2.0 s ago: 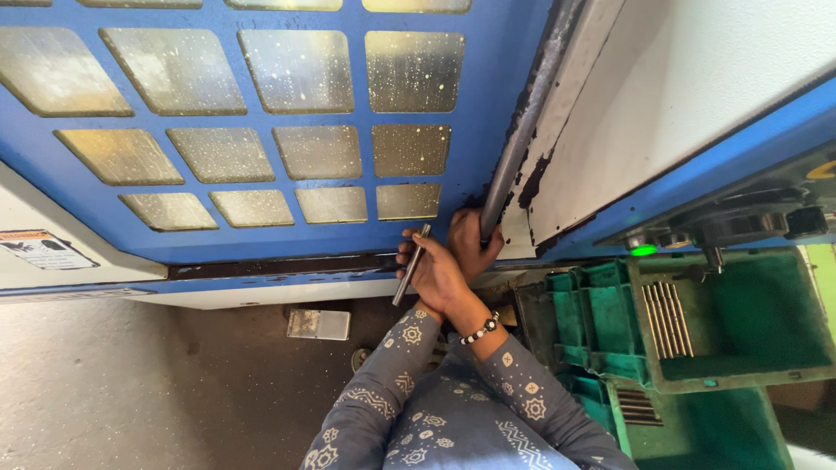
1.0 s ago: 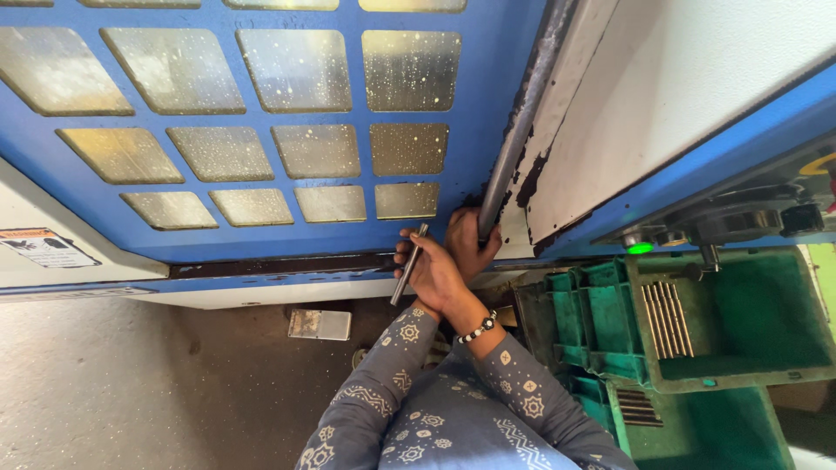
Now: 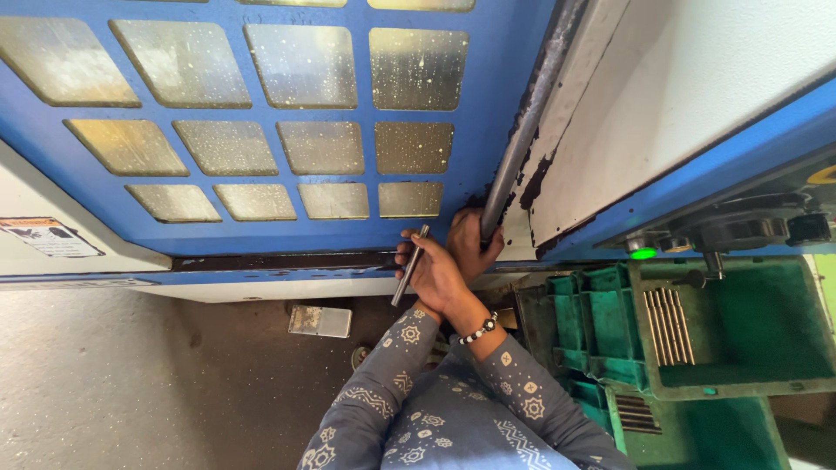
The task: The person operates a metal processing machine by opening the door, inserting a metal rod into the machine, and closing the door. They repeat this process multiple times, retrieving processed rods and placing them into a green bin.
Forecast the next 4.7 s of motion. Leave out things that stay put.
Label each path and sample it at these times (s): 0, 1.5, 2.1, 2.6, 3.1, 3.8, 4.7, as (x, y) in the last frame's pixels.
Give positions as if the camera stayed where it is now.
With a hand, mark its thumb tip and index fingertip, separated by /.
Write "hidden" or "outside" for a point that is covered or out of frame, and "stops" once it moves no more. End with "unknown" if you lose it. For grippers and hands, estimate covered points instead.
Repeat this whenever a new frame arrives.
right hand: (417, 237)/(405, 235) (417, 237)/(405, 236) (418, 238)/(405, 236) (417, 238)/(405, 236) (416, 237)/(405, 235) (420, 236)/(407, 236) (397, 249)/(388, 232)

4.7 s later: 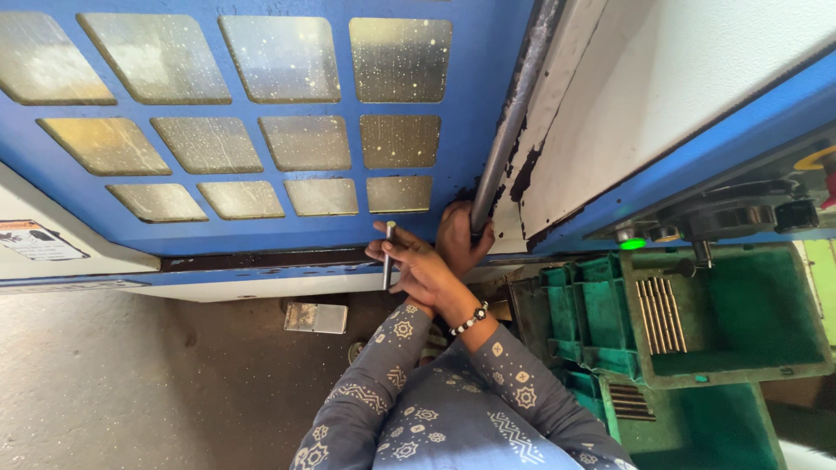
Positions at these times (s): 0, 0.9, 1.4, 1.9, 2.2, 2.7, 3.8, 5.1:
metal rod: (388, 256) (392, 245) (400, 243) (402, 243) (403, 243) (403, 244) (411, 251) (397, 238)
right hand: (387, 244)/(378, 227) (391, 237)/(378, 230) (396, 235)/(388, 228) (398, 237)/(389, 231) (400, 236)/(389, 231) (402, 237)/(390, 233) (411, 244)/(398, 241) (392, 231)/(386, 227)

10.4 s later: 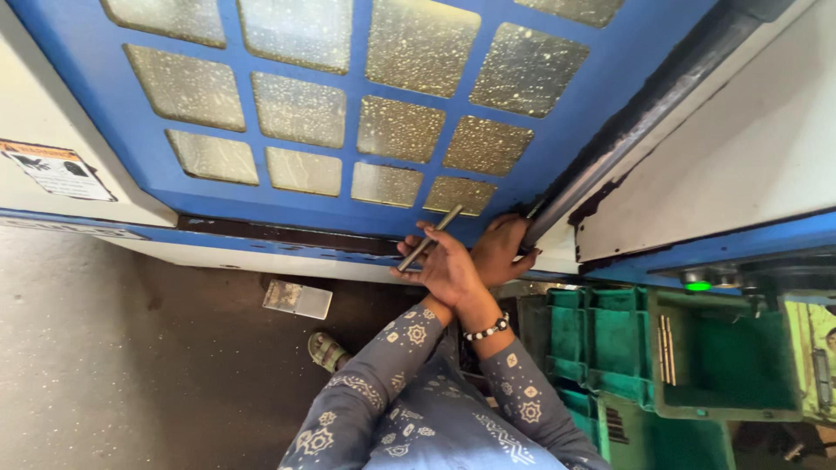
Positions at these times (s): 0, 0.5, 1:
metal rod: (430, 238) (425, 229) (386, 233)
blue sliding machine door with windows: (404, 94) (409, 92) (356, 78)
left hand: (534, 252)/(529, 221) (526, 254)/(523, 224) (493, 247)/(487, 216)
right hand: (429, 231)/(420, 226) (426, 223)/(418, 216) (383, 225)/(379, 216)

